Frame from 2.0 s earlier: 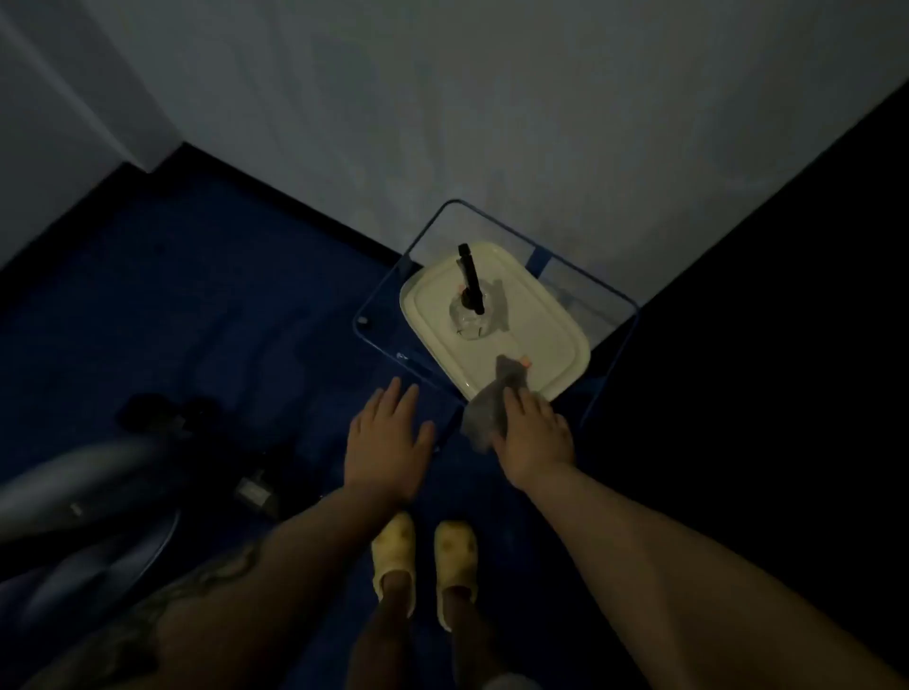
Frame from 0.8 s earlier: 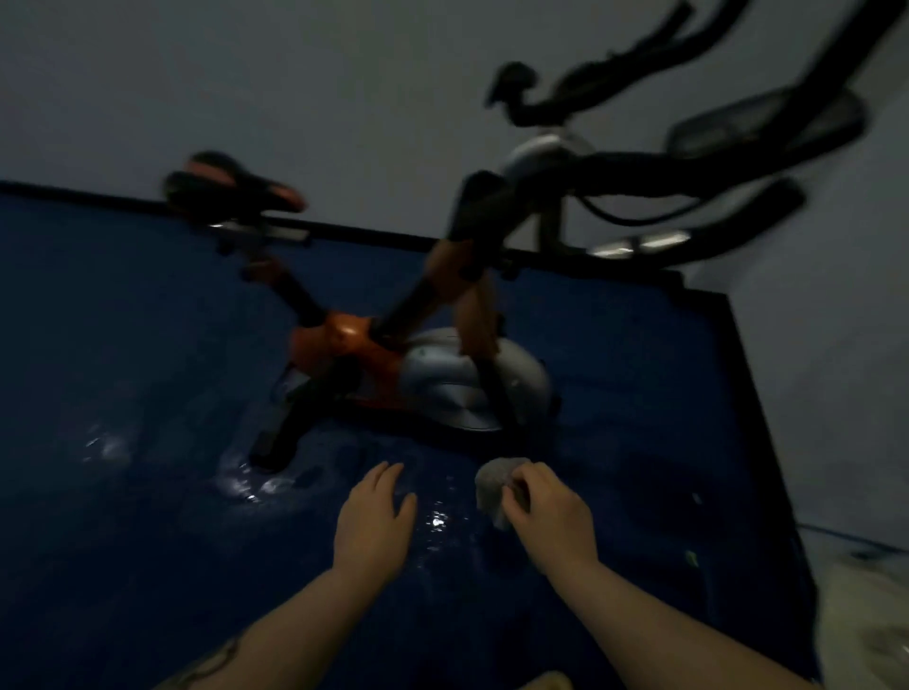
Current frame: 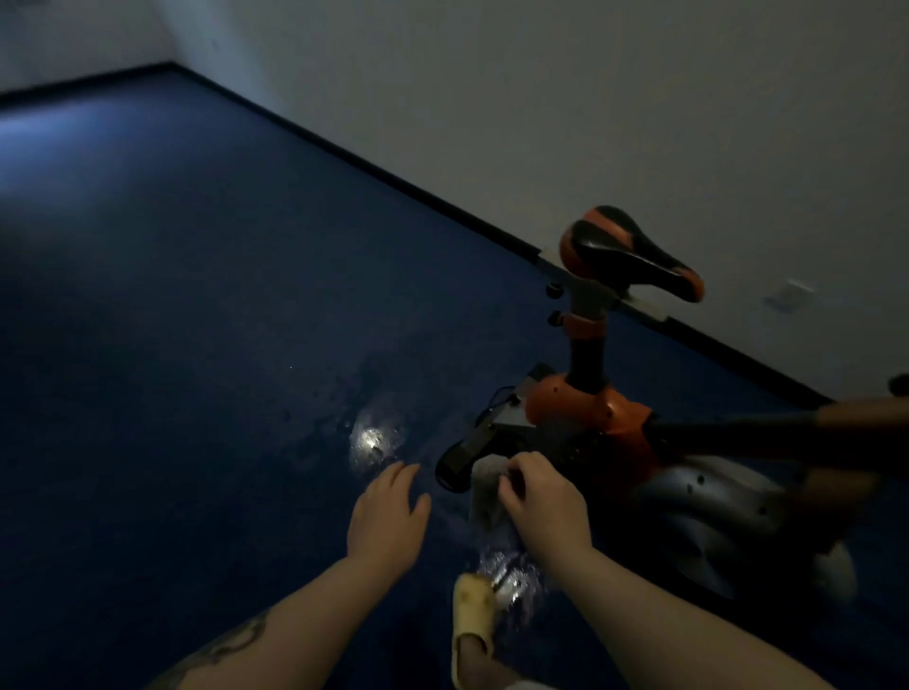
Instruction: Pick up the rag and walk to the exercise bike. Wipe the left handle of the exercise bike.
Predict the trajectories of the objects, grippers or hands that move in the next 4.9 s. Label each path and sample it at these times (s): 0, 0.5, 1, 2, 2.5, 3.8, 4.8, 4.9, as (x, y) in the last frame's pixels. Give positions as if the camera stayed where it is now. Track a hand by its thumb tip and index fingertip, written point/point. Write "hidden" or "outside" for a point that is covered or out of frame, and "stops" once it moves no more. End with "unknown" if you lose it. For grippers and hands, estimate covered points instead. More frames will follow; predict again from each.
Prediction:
gray cloth rag: (489, 489) (429, 320) (393, 239) (524, 165) (599, 171) (848, 203) outside outside
left hand: (426, 489)/(415, 457) (365, 333)/(358, 320) (362, 232)/(364, 225) (504, 150)/(512, 150) (592, 158)/(605, 162) (882, 194)/outside outside outside
right hand: (502, 478)/(508, 476) (440, 315)/(446, 316) (404, 234)/(409, 235) (531, 164)/(532, 167) (610, 170)/(606, 174) (855, 201)/(848, 202) outside outside

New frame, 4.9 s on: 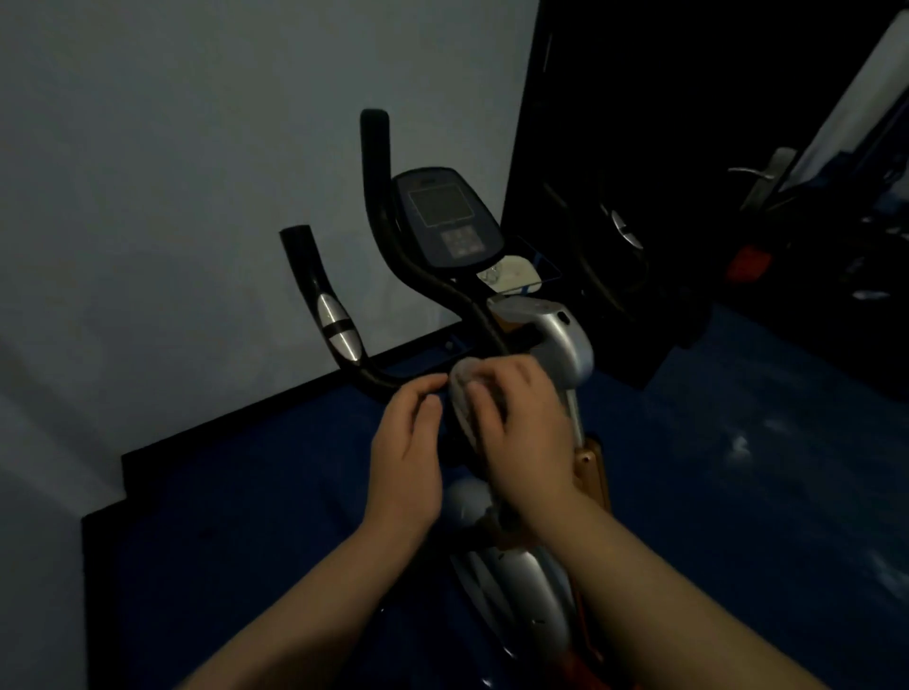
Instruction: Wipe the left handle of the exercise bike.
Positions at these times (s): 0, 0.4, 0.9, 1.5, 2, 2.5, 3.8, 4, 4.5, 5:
gray cloth rag: (464, 396) (462, 394) (474, 428) (472, 378) (494, 388) (509, 401) (495, 411) (527, 401) (527, 332) (477, 319)
left hand: (432, 393)/(453, 378) (428, 391)/(461, 383) (414, 398)/(447, 389) (442, 371)/(470, 373) (437, 376)/(465, 377) (439, 378)/(469, 380) (432, 385)/(461, 380) (467, 363)/(476, 365) (450, 351)/(454, 340) (444, 355)/(450, 343)
right hand: (475, 384)/(470, 376) (465, 404)/(459, 391) (465, 447)/(462, 424) (487, 401)/(469, 372) (479, 375)/(474, 366) (516, 366)/(512, 371) (494, 368)/(489, 359) (532, 353)/(521, 356) (507, 362)/(510, 356) (464, 300)/(471, 297)

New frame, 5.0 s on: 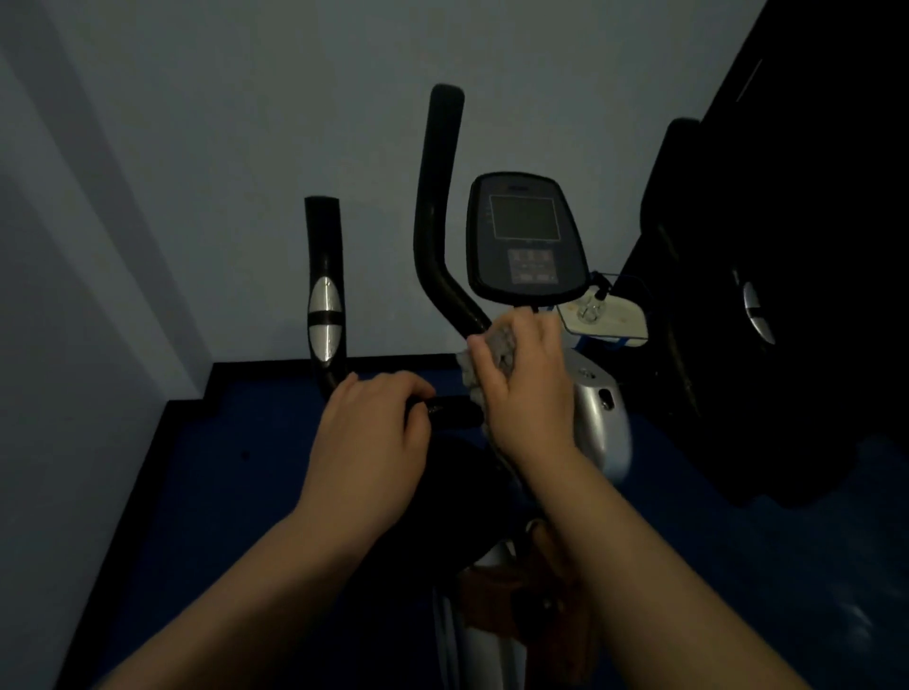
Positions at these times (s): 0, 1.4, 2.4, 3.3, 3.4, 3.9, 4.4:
gray cloth rag: (484, 363) (487, 358) (423, 258) (422, 208) (417, 204) (421, 201) (431, 207)
left hand: (418, 393)/(437, 380) (371, 219)/(374, 191) (364, 233)/(367, 214) (366, 235)/(368, 222) stops
right hand: (474, 335)/(487, 334) (466, 347)/(477, 345) (409, 224)/(422, 225) (424, 176)/(439, 167) (418, 202)/(425, 183) (427, 170)/(447, 170) (448, 174)/(460, 177)

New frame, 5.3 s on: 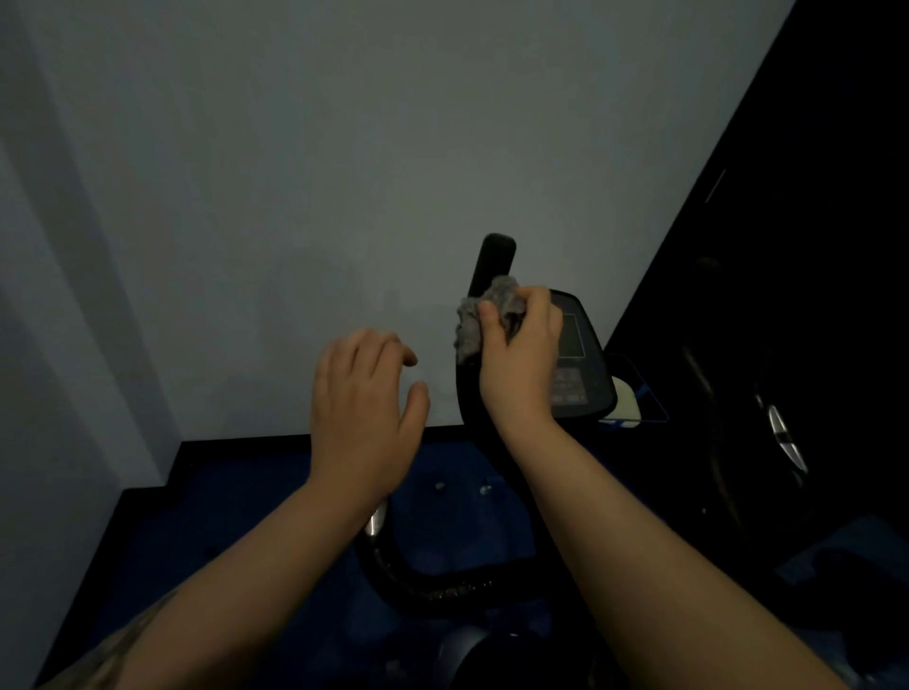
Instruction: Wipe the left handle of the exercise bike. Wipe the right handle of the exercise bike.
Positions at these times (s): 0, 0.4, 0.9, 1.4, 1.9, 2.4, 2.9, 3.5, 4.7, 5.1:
gray cloth rag: (483, 313) (493, 296) (470, 316) (503, 408) (529, 460) (593, 586) outside (578, 573) (606, 516) (526, 546)
left hand: (413, 380)/(407, 367) (414, 382)/(407, 372) (414, 382)/(406, 374) (414, 384)/(407, 375) (429, 386)/(429, 364) (505, 566)/(500, 505) (507, 589)/(506, 535) (505, 594)/(507, 545) (528, 606)/(536, 558) (493, 582)/(506, 541)
right hand: (493, 300)/(504, 300) (505, 270)/(510, 271) (468, 350)/(461, 316) (521, 430)/(498, 413) (546, 486)/(514, 455) (582, 605)/(560, 577) outside/(565, 652) (577, 566)/(575, 530) (597, 530)/(607, 529) (548, 557)/(523, 541)

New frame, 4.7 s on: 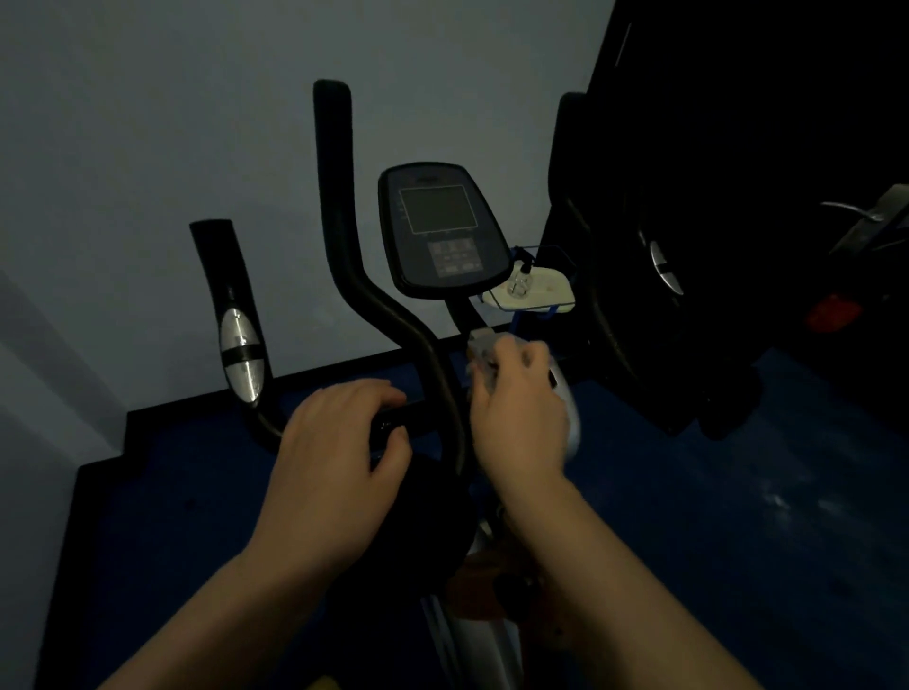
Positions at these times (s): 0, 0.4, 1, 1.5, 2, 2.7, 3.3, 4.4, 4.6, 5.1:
gray cloth rag: (484, 350) (387, 374) (373, 428) (266, 435) (231, 384) (207, 284) (210, 284) (384, 406) (333, 398) (210, 399)
left hand: (404, 427)/(410, 389) (359, 409)/(365, 370) (246, 379)/(246, 315) (228, 369)/(245, 319) (185, 260)/(196, 204) (171, 252)/(198, 206) (138, 205)/(188, 185) (280, 342)/(254, 358) (279, 343)/(253, 360) (223, 308)/(242, 325)
right hand: (476, 363)/(487, 362) (403, 375)/(390, 373) (386, 445)/(371, 443) (272, 452)/(258, 408) (232, 408)/(257, 325) (193, 263)/(224, 247) (227, 268)/(236, 238) (356, 380)/(428, 412) (296, 378)/(362, 376) (230, 394)/(252, 370)

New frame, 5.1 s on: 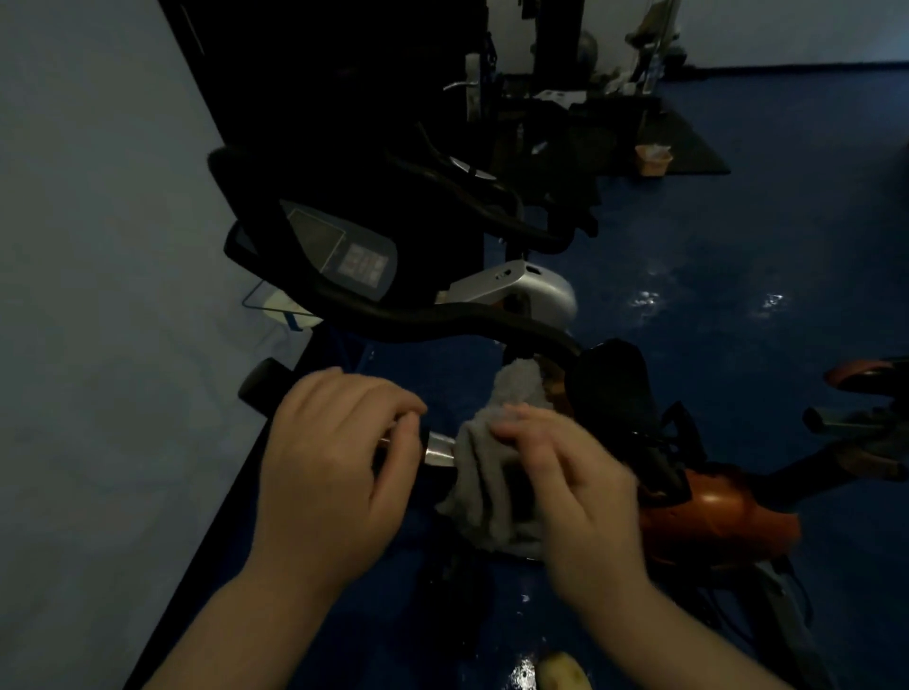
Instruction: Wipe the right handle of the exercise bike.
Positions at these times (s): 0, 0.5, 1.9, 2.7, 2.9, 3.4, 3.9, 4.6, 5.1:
gray cloth rag: (494, 462) (357, 475) (470, 470) (481, 460) (483, 443) (474, 468) (479, 461) (339, 452) (196, 442)
left hand: (404, 408)/(415, 412) (285, 377)/(305, 331) (409, 412)/(405, 431) (407, 408)/(408, 427) (409, 406)/(409, 426) (405, 412)/(410, 430) (409, 415)/(411, 432) (276, 409)/(277, 355) (247, 432)/(241, 356)
right hand: (519, 429)/(483, 416) (341, 401)/(360, 376) (491, 404)/(497, 384) (511, 379)/(519, 390) (519, 352)/(514, 370) (528, 406)/(496, 420) (529, 401)/(514, 398) (373, 423)/(378, 406) (273, 314)/(262, 322)

